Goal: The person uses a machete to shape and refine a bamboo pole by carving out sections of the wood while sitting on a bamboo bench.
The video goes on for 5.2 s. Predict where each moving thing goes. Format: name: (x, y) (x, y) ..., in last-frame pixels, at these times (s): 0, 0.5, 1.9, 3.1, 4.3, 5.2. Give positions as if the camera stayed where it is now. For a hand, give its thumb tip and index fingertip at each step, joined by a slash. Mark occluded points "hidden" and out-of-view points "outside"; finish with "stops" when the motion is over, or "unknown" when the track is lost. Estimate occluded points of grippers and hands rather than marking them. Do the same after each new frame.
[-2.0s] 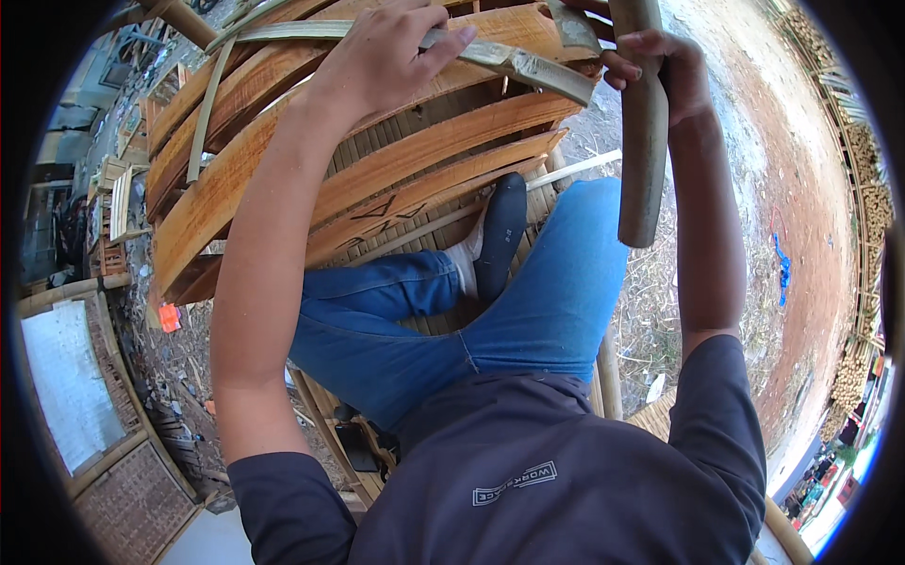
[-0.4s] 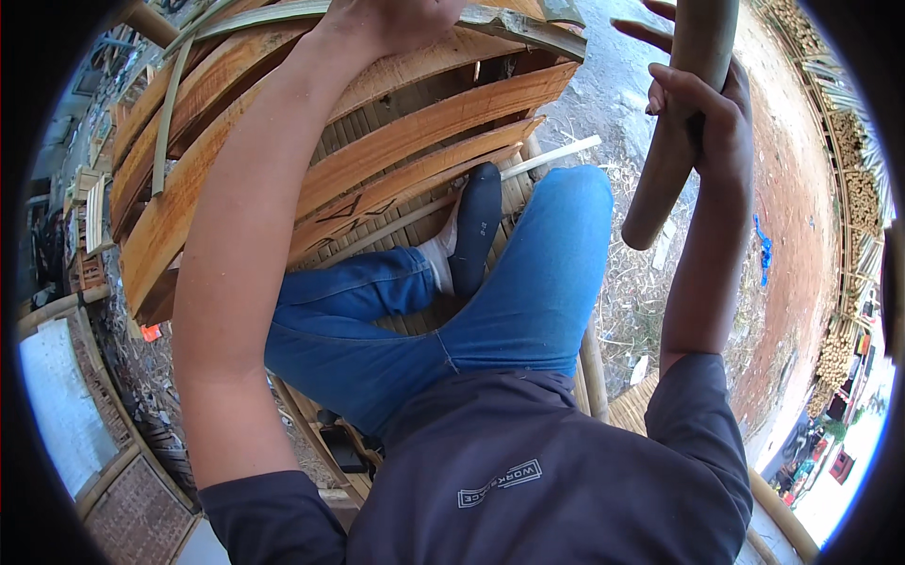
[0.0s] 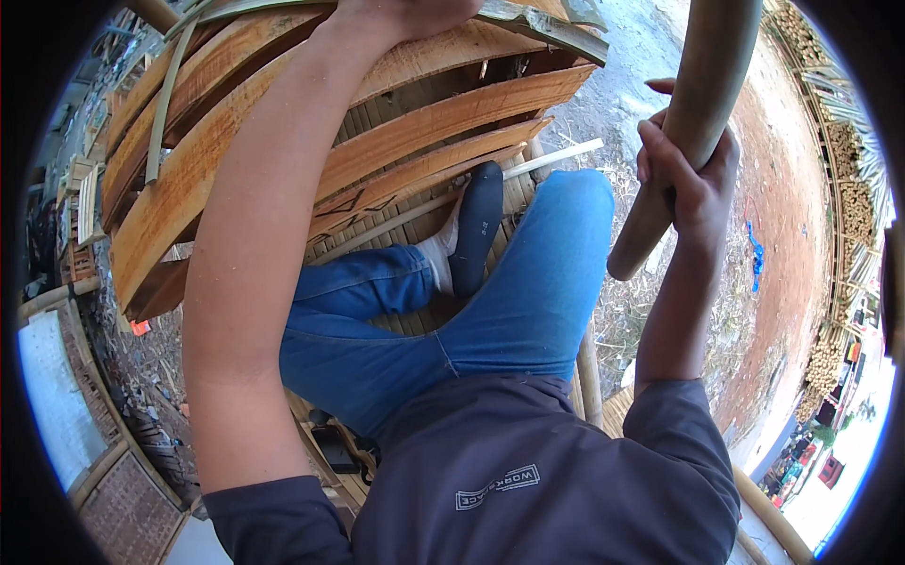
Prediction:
short thick bamboo pole: (700, 106) (660, 174) (766, 150) (738, 167) (709, 178) (771, 182)
split bamboo strip: (492, 13) (493, 14) (517, 16) (519, 20) (526, 17) (545, 21)
right hand: (640, 126)/(648, 89) (640, 222)/(658, 204) (717, 230)/(779, 152) (735, 254)/(772, 170) (711, 230)/(726, 167) (752, 220)/(829, 133)

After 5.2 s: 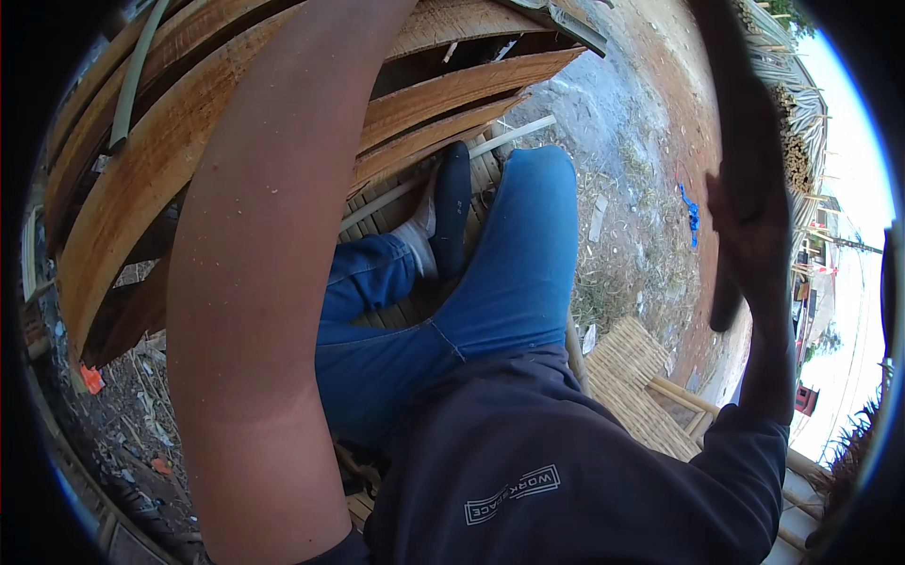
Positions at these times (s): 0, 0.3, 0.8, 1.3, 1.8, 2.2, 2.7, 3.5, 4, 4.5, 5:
short thick bamboo pole: (747, 141) (690, 147) (693, 162) (737, 157) (723, 147) (706, 128) (696, 121) (702, 105) (682, 122) (698, 106) (714, 84)
right hand: (733, 170)/(790, 107) (692, 201)/(702, 148) (686, 210)/(699, 129) (706, 195)/(751, 95) (707, 197)/(731, 116) (705, 194)/(703, 140) (715, 189)/(717, 165) (699, 175)/(717, 135) (700, 196)/(697, 143) (715, 173)/(719, 149) (733, 138)/(741, 111)

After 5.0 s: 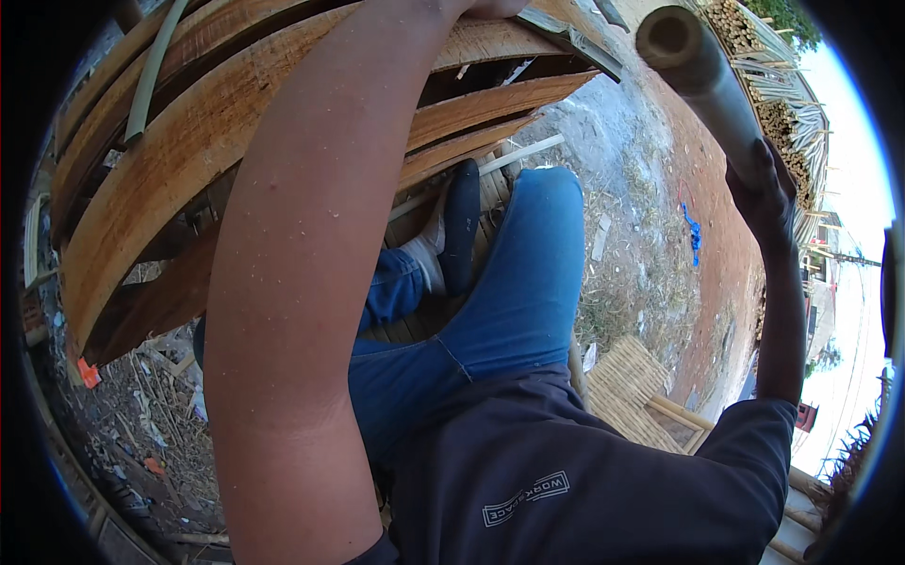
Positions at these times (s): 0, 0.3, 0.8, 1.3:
short thick bamboo pole: (718, 102) (671, 88) (677, 98) (679, 80)
right hand: (736, 155)/(744, 129) (717, 143)/(726, 108) (717, 140)/(707, 112) (731, 139)/(722, 108)

